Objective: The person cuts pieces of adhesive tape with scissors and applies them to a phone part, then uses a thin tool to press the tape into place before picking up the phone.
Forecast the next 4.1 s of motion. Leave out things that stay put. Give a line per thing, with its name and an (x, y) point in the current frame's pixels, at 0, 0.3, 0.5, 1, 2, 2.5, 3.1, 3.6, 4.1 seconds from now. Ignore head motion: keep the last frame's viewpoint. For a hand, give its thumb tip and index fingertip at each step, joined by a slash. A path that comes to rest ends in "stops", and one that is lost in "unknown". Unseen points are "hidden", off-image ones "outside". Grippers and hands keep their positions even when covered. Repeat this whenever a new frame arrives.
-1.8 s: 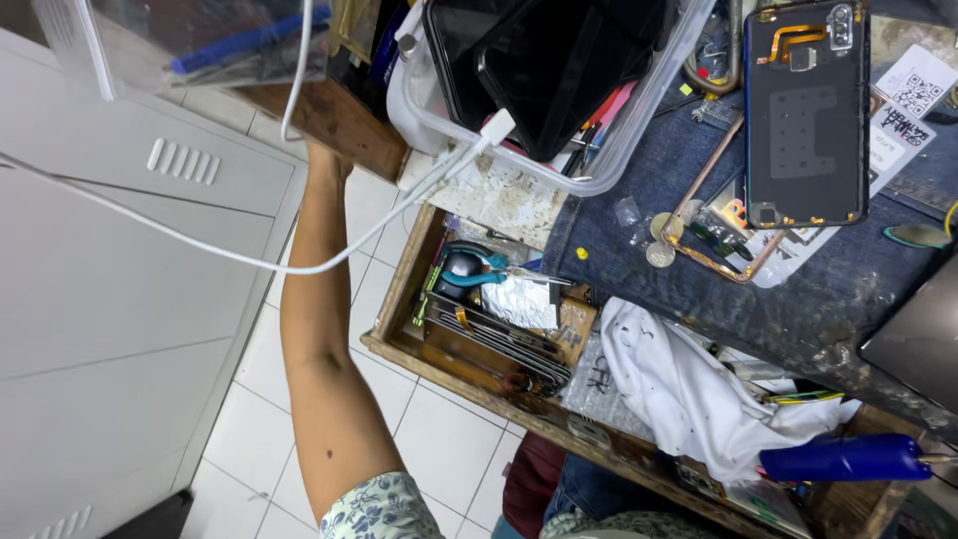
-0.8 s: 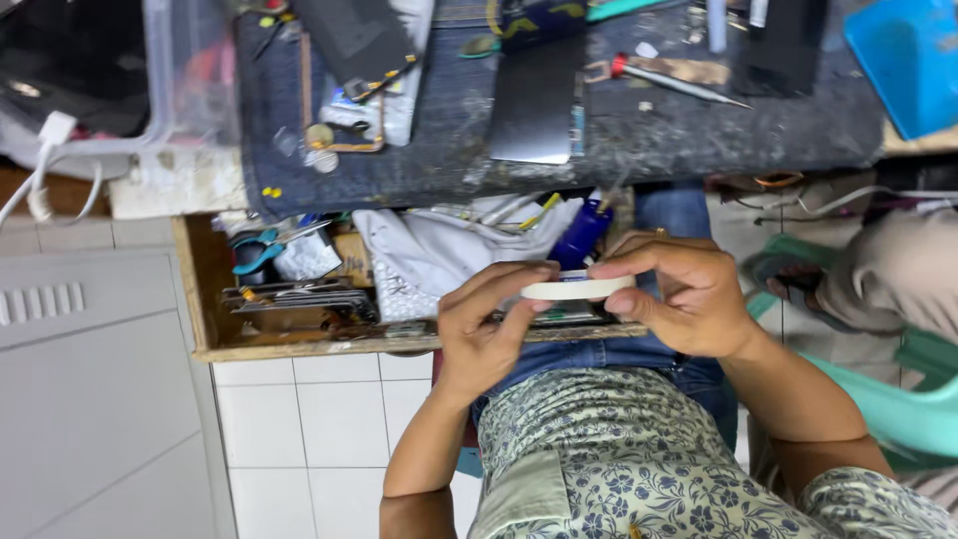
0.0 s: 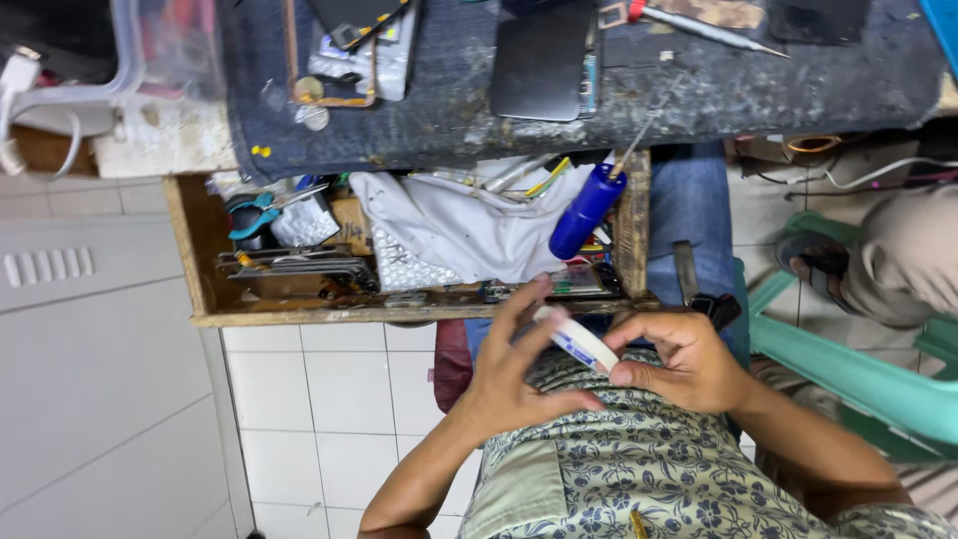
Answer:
roll of white adhesive tape: (576, 340) (567, 330) (569, 327) (555, 371) (552, 346) (550, 338) (539, 330) (563, 310) (554, 294)
left hand: (584, 393)/(559, 313) (593, 379)/(557, 304) (589, 370)/(551, 286) (560, 407)/(551, 306) (564, 398)/(541, 299) (572, 396)/(532, 290) (560, 388)/(524, 279) (584, 375)/(536, 254) (536, 317)/(534, 237)
right hand: (613, 380)/(602, 357) (604, 375)/(592, 351) (601, 365)/(587, 340) (558, 423)/(559, 399) (559, 390)/(563, 376) (559, 388)/(561, 371) (556, 376)/(559, 360) (574, 357)/(575, 340) (569, 347)/(582, 311)

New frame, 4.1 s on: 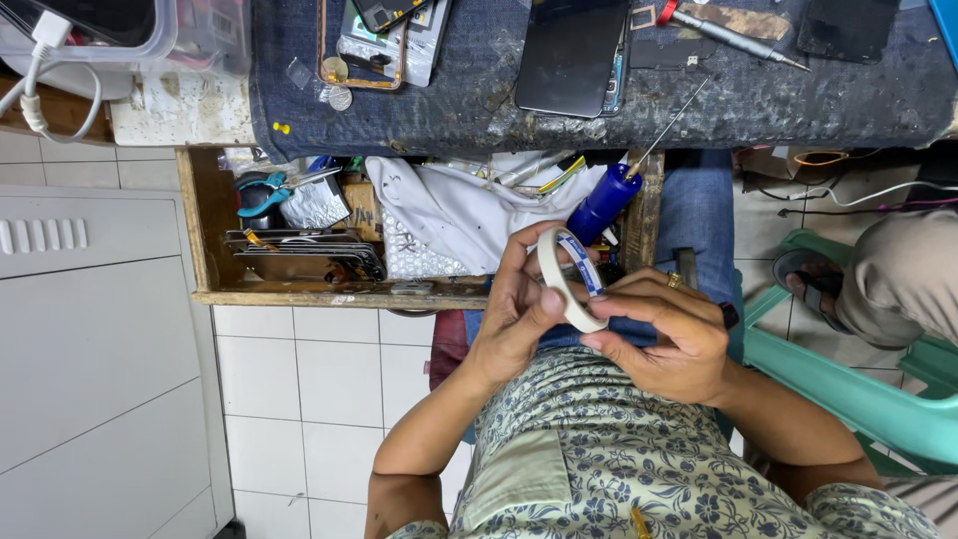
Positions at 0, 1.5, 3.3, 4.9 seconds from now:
roll of white adhesive tape: (572, 280) (585, 278) (717, 247) (571, 335)
black phone back cover: (389, 10) outside (420, 74) (420, 74)
left hand: (556, 300)/(553, 224) outside (377, 120)/(358, 117) (604, 353)/(611, 309)
right hand: (583, 334)/(599, 298) (611, 316)/(620, 288) (773, 272)/(782, 253) (606, 338)/(595, 317)

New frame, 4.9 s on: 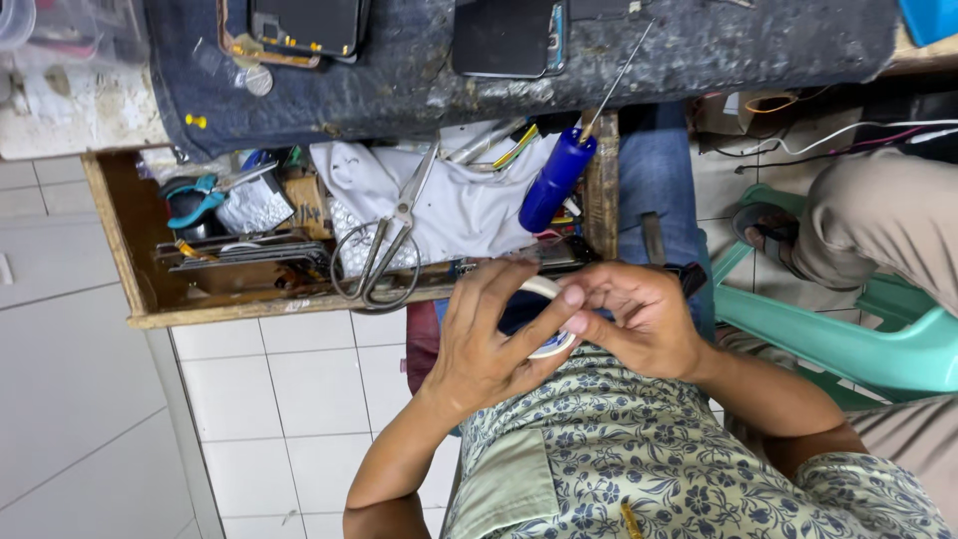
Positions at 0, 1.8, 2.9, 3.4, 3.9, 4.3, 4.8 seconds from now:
roll of white adhesive tape: (539, 317) (447, 339) (473, 335) stops
thin wooden stick: hidden hidden (556, 219) (523, 236) stops
flat phone part with circuitry: (522, 257) (522, 257) (501, 249) stops
left hand: (575, 333)/(576, 286) (472, 360)/(449, 281) (499, 361)/(459, 264) stops
right hand: (576, 317)/(563, 296) (699, 81)/(679, 63) (551, 223)/(550, 213) (524, 236)/(519, 229) stops

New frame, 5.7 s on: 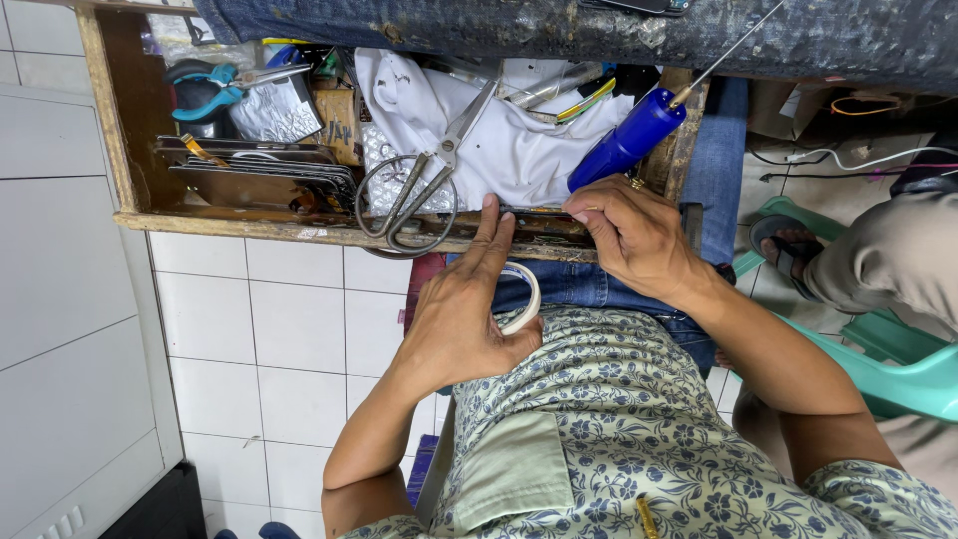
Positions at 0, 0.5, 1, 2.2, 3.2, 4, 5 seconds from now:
roll of white adhesive tape: (509, 298) (509, 298) (509, 299) (510, 312) (507, 313) (498, 294) (582, 266)
thin wooden stick: (575, 208) (575, 208) (575, 210) (585, 218) (586, 217) outside outside
flat phone part with circuitry: (546, 210) (546, 209) (547, 211) (546, 226) (546, 226) (611, 223) hidden
left hand: (530, 331)/(502, 213) (529, 332)/(502, 214) (532, 332)/(502, 214) (523, 341)/(497, 229) (521, 341)/(497, 229) (521, 325)/(516, 224) (553, 332)/(556, 307)
right hand: (581, 208)/(578, 202) (581, 209)/(578, 203) (580, 209)/(577, 203) (579, 221)/(577, 213) (581, 219)/(578, 213) (881, 37)/(881, 16) (637, 274)/(641, 209)

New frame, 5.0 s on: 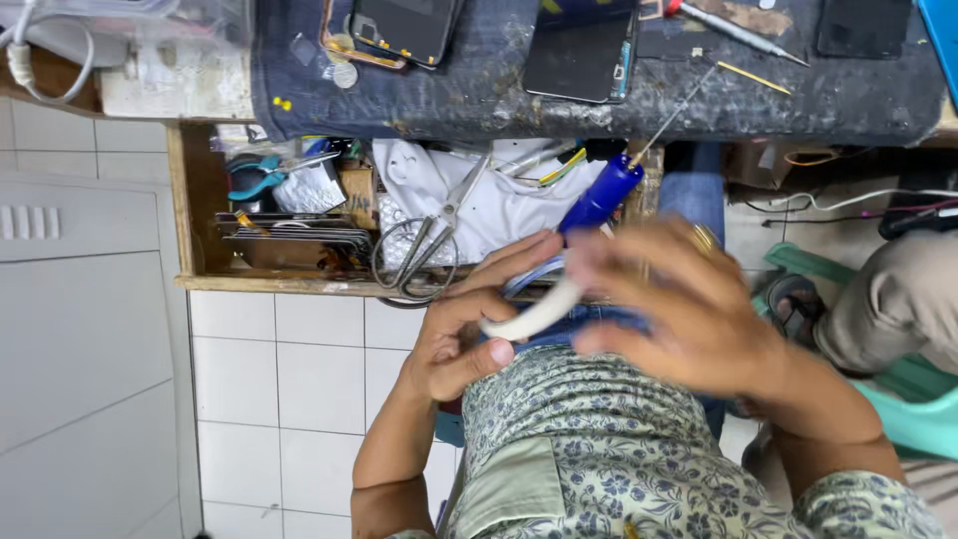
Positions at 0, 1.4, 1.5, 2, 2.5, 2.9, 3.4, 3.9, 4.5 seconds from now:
roll of white adhesive tape: (533, 299) (559, 264) (559, 263) (559, 263) (538, 252) (539, 254) (534, 251) (544, 258) (496, 285)
left hand: (512, 355)/(520, 336) (558, 299)/(561, 286) (559, 300)/(563, 284) (561, 296)/(564, 282) (564, 294)/(565, 276) (563, 301)/(564, 284) (562, 299)/(566, 277) (563, 310)/(567, 291) (478, 297)/(452, 257)
right hand: (581, 303)/(567, 251) (604, 286)/(595, 260) (605, 287)/(596, 261) (611, 271)/(599, 253) (598, 270)/(605, 252) (613, 263)/(621, 256) (598, 265)/(613, 257) (607, 269)/(638, 236) (541, 267)/(526, 244)

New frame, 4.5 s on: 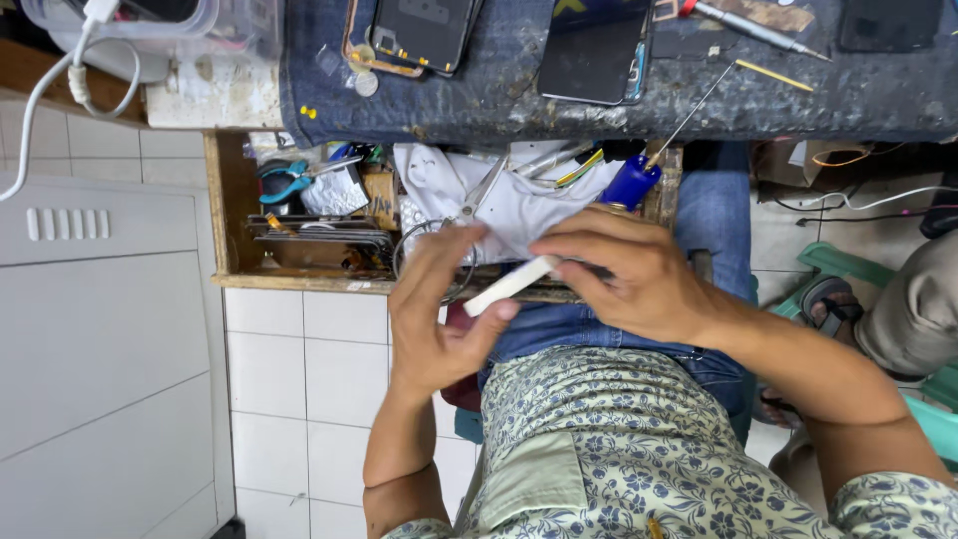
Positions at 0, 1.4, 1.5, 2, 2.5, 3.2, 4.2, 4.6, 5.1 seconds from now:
roll of white adhesive tape: (510, 284) (443, 254) (447, 250) (531, 268) (544, 267) (542, 271) (534, 249) (511, 253) (500, 255)
large metal scissors: (461, 222) (506, 313) (511, 316) (729, 187) (696, 195) (674, 173) (723, 165) (612, 304) (603, 298)
left hand: (492, 295)/(468, 256) (467, 258)/(437, 271) (479, 254)/(447, 267) (575, 284)/(565, 251) (578, 291)/(578, 240) (588, 289)/(585, 246) (588, 271)/(587, 230) (563, 266)/(553, 219) (558, 267)/(551, 224)
right hand: (555, 267)/(540, 244) (551, 307)/(513, 299) (542, 360)/(513, 334) (635, 261)/(650, 224) (611, 275)/(647, 230) (613, 275)/(629, 230) (648, 245)/(666, 214) (637, 390)/(606, 323) (607, 378)/(608, 316)

